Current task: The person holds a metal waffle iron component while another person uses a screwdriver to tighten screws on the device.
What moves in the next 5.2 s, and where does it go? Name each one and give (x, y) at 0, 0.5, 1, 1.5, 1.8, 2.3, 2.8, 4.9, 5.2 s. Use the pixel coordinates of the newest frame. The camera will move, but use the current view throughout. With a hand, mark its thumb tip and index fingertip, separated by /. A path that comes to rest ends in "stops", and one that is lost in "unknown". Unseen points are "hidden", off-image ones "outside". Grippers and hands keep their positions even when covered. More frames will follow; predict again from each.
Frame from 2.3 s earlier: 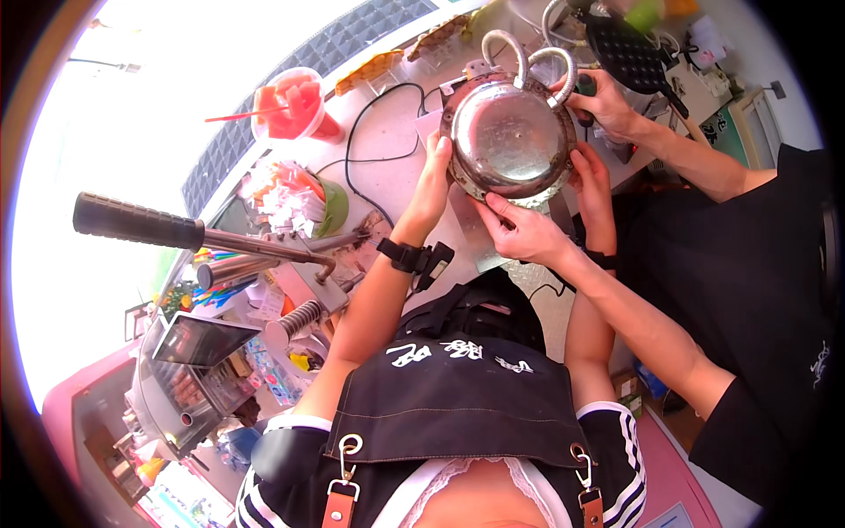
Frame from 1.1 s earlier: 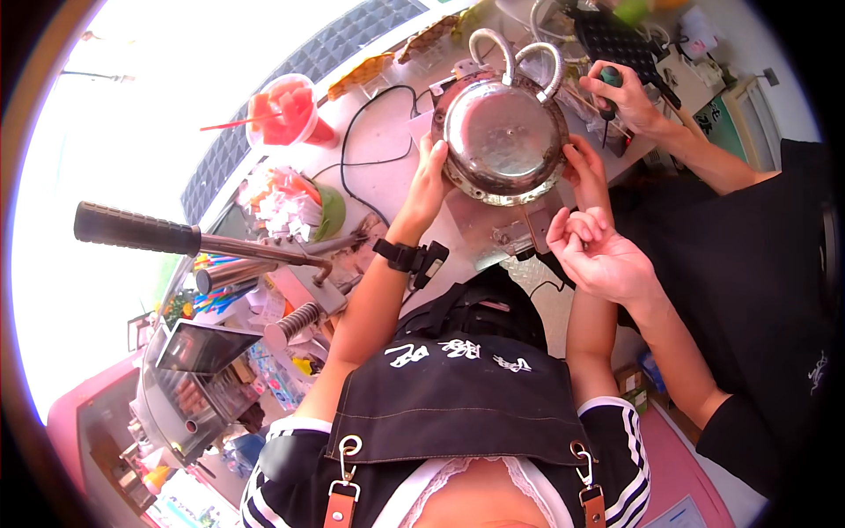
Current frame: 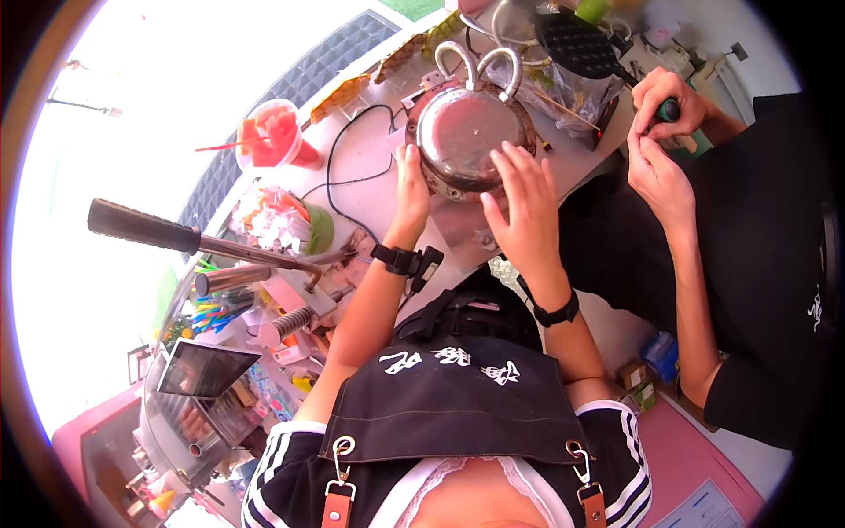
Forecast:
left hand: (408, 143)/(421, 139) (449, 141)/(429, 134) (448, 139)/(428, 129) (446, 140)/(426, 131) (448, 144)/(427, 134) (449, 147)/(425, 137) (453, 147)/(429, 138) (460, 138)/(433, 124) (464, 137)/(437, 125)
right hand: (491, 190)/(502, 148) (475, 195)/(470, 161) (505, 227)/(505, 201) (521, 189)/(535, 155) (518, 194)/(538, 157) (516, 195)/(539, 157) (531, 118)/(524, 101) (508, 158)/(511, 145) (507, 158)/(512, 150)

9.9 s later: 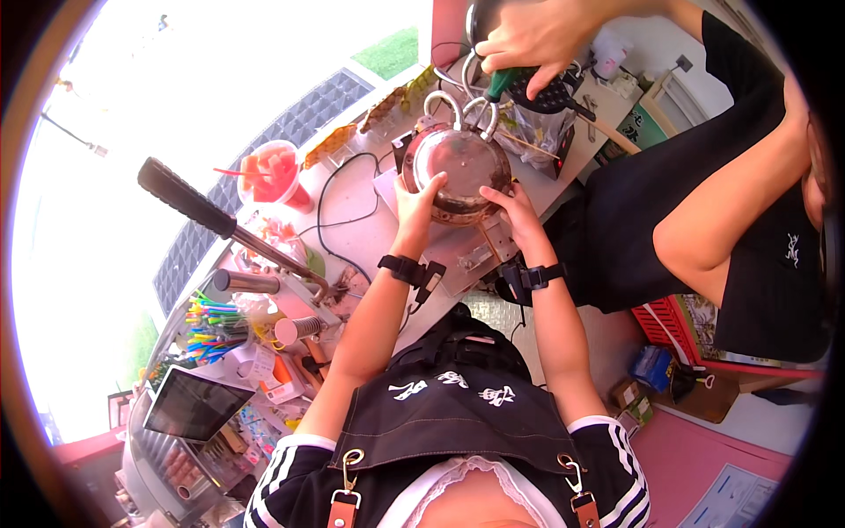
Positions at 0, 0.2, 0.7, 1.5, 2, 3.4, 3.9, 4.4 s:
right hand: (481, 186)/(491, 178) (481, 185)/(491, 177) (481, 185)/(489, 178) (482, 185)/(486, 176) (483, 186)/(487, 177) (482, 185)/(487, 171) (481, 185)/(483, 179) (444, 224)/(467, 177)

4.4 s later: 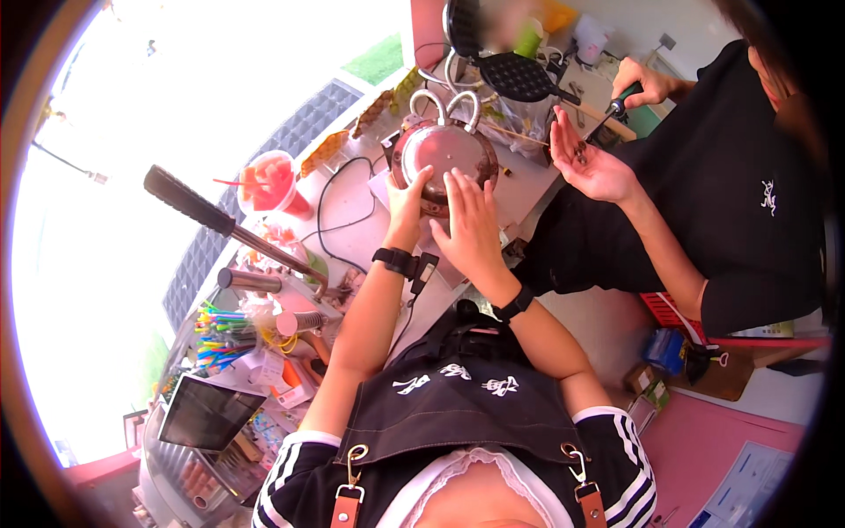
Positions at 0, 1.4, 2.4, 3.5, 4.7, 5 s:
left hand: (428, 165)/(408, 163) (424, 159)/(423, 158) (423, 157)/(418, 160) (413, 149)/(417, 153) (416, 159)/(410, 159) (429, 160)/(423, 161)
right hand: (435, 217)/(452, 169) (439, 192)/(417, 201) (519, 311)/(526, 292) (448, 403)/(462, 392) (534, 393)/(537, 395) (525, 363)/(523, 363)

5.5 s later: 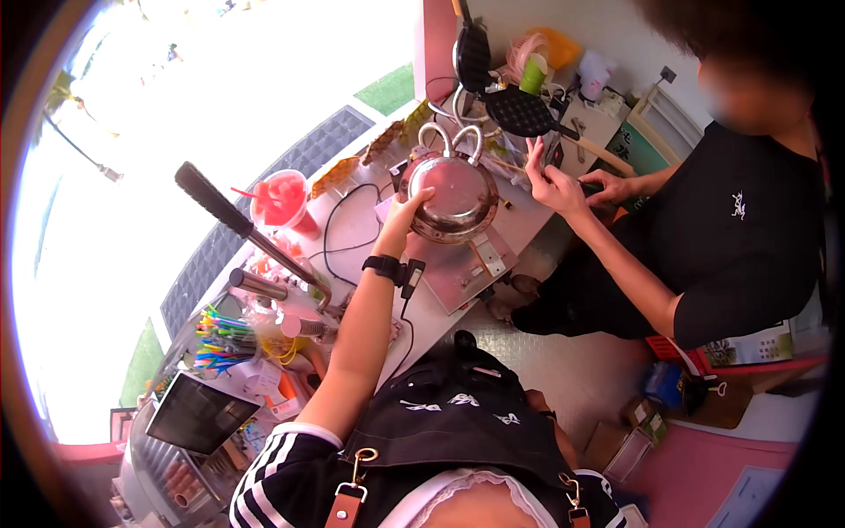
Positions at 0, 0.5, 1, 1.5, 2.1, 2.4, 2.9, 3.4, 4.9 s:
left hand: (430, 184)/(427, 190) (428, 189)/(425, 191) (439, 183)/(430, 186) (437, 186)/(434, 186) (436, 190)/(423, 193) (433, 189)/(421, 189) (429, 192)/(419, 190) (421, 187)/(409, 183) (426, 185)/(415, 185)

